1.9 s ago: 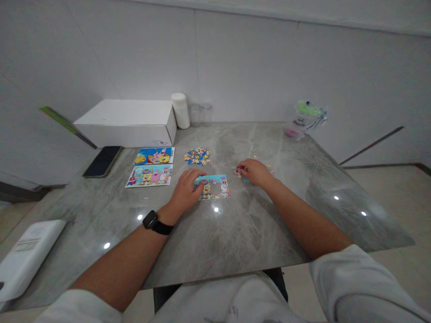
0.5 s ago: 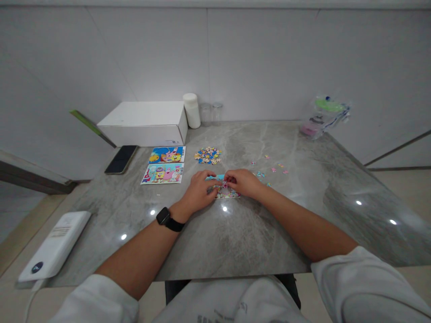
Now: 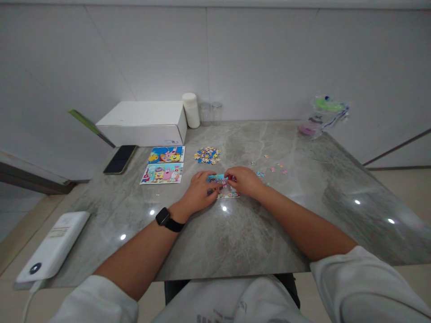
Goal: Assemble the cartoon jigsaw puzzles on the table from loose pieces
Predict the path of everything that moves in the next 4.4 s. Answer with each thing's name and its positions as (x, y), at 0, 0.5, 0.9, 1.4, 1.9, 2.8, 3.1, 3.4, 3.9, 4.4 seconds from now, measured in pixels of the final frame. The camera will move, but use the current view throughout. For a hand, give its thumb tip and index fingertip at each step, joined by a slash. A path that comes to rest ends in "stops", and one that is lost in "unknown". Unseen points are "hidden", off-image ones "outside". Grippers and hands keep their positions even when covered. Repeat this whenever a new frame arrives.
pink jigsaw piece: hidden hidden hidden hidden hidden (253, 175) (249, 171) (228, 176) (222, 182) (220, 180)
left hand: (217, 191)/(224, 187) (217, 191)/(224, 187) (217, 191)/(224, 186) (218, 191)/(224, 186) (213, 182)/(216, 175) (210, 181)/(214, 171) (211, 181)/(214, 171) (217, 181)/(218, 175) (220, 184)/(219, 181) (218, 182)/(216, 179)
right hand: (229, 181)/(225, 180) (229, 185)/(226, 186) (229, 185)/(227, 186) (229, 184)/(228, 184) (241, 163)/(239, 165) (254, 178)/(253, 175) (250, 175)/(250, 173) (228, 177)/(231, 179) (224, 184)/(224, 187) (223, 183)/(221, 181)

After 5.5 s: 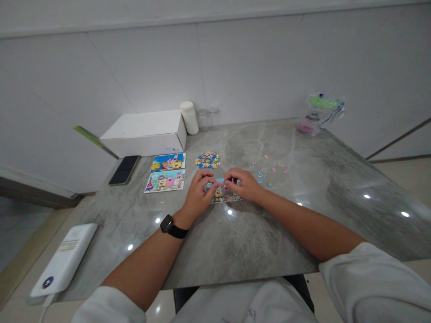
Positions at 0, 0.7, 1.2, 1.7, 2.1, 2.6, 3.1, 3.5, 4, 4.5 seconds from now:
pink jigsaw piece: (224, 182) (225, 179) (224, 181) (226, 180) (224, 183) (223, 183) (232, 183) (231, 184) (227, 188) (227, 187)
left hand: (216, 184)/(216, 185) (215, 183)/(215, 183) (216, 184)/(216, 186) (218, 187)/(219, 189) (219, 188)/(219, 190) (218, 187)/(219, 189) (219, 192)/(220, 186) (221, 196)/(221, 189) (223, 199)/(223, 191) (223, 200)/(223, 191)
right hand: (226, 183)/(226, 185) (225, 180)/(227, 182) (224, 182)/(226, 184) (225, 180)/(227, 182) (222, 184)/(225, 186) (223, 185)/(225, 185) (231, 185)/(233, 186) (230, 186)/(232, 188) (229, 191)/(230, 193) (229, 191)/(229, 192)

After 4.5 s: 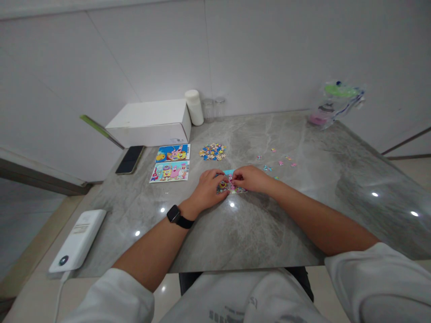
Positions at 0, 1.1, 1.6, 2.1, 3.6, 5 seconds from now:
left hand: (228, 192)/(228, 183) (226, 181)/(226, 183) (227, 181)/(227, 183) (226, 189)/(229, 188) (229, 194)/(230, 194) (229, 193)/(229, 194)
right hand: (233, 183)/(233, 185) (232, 179)/(234, 183) (228, 186)/(224, 181) (234, 180)/(233, 180) (235, 183)/(232, 183) (231, 187)/(231, 185)

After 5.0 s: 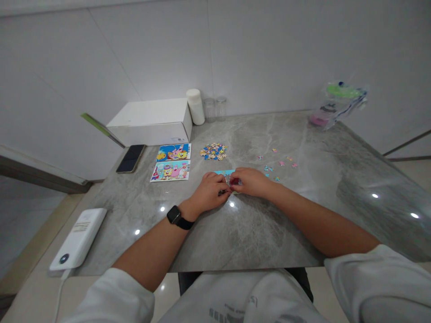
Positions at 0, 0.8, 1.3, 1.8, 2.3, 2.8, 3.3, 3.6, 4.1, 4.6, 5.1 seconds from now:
left hand: (230, 192)/(230, 194) (230, 193)/(230, 194) (230, 193)/(231, 194) (230, 193)/(231, 195) (230, 193)/(232, 194) (230, 193)/(233, 194) (219, 179)/(217, 171) (226, 191)/(221, 175) (226, 190)/(223, 176) (216, 172)/(218, 171) (210, 168)/(212, 167)
right hand: (232, 187)/(232, 185) (233, 188)/(233, 186) (235, 186)/(233, 185) (233, 186)/(232, 184) (236, 187)/(233, 187) (235, 187)/(233, 187) (241, 177)/(239, 172) (244, 186)/(239, 175) (242, 188)/(240, 177) (272, 141)/(269, 138) (264, 156)/(260, 153)

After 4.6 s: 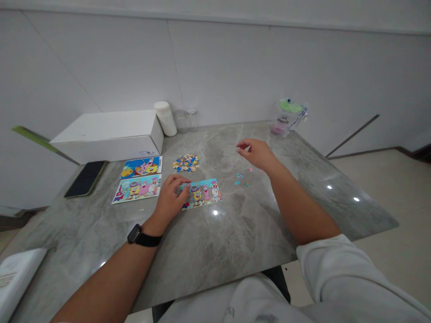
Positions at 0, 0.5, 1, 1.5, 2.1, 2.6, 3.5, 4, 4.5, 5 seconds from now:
purple and blue jigsaw piece: (232, 165) (232, 165) (230, 171) (202, 178) (195, 185) (195, 186) (194, 188) (192, 187) (186, 198) (185, 202)
left hand: (188, 185)/(190, 184) (181, 182)/(183, 180) (176, 179)/(176, 176) (188, 183)/(190, 186) (193, 186)/(192, 190) (195, 188)/(193, 190) (194, 188)/(193, 190) (176, 180)/(178, 178) (183, 206)/(182, 197) (187, 208)/(186, 201)
right hand: (238, 151)/(236, 148) (235, 164)/(232, 162) (231, 171)/(232, 171) (200, 178)/(205, 180) (193, 188)/(199, 188) (198, 188)/(197, 186) (197, 189)/(198, 189) (194, 188)/(194, 188) (192, 198)/(188, 199) (190, 199)/(187, 201)

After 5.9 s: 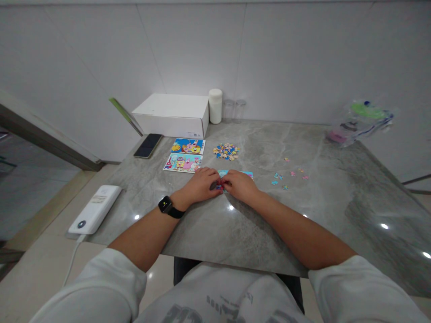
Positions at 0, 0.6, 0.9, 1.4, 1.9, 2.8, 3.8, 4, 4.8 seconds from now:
light pink jigsaw piece: (306, 177) (306, 177) (306, 177) (306, 177) (308, 177) (282, 175) (243, 169) (240, 171) (239, 170)
left hand: (222, 192)/(220, 186) (221, 183)/(220, 181) (221, 179)/(220, 180) (216, 175)/(220, 166) (217, 175)/(220, 166) (222, 180)/(223, 181) (235, 174)/(233, 176) stops
right hand: (224, 185)/(222, 187) (270, 143)/(269, 144) (297, 155)/(290, 162) (318, 171)/(314, 170) (309, 179)/(305, 177) (280, 175)/(280, 176) (240, 174)/(240, 167) stops

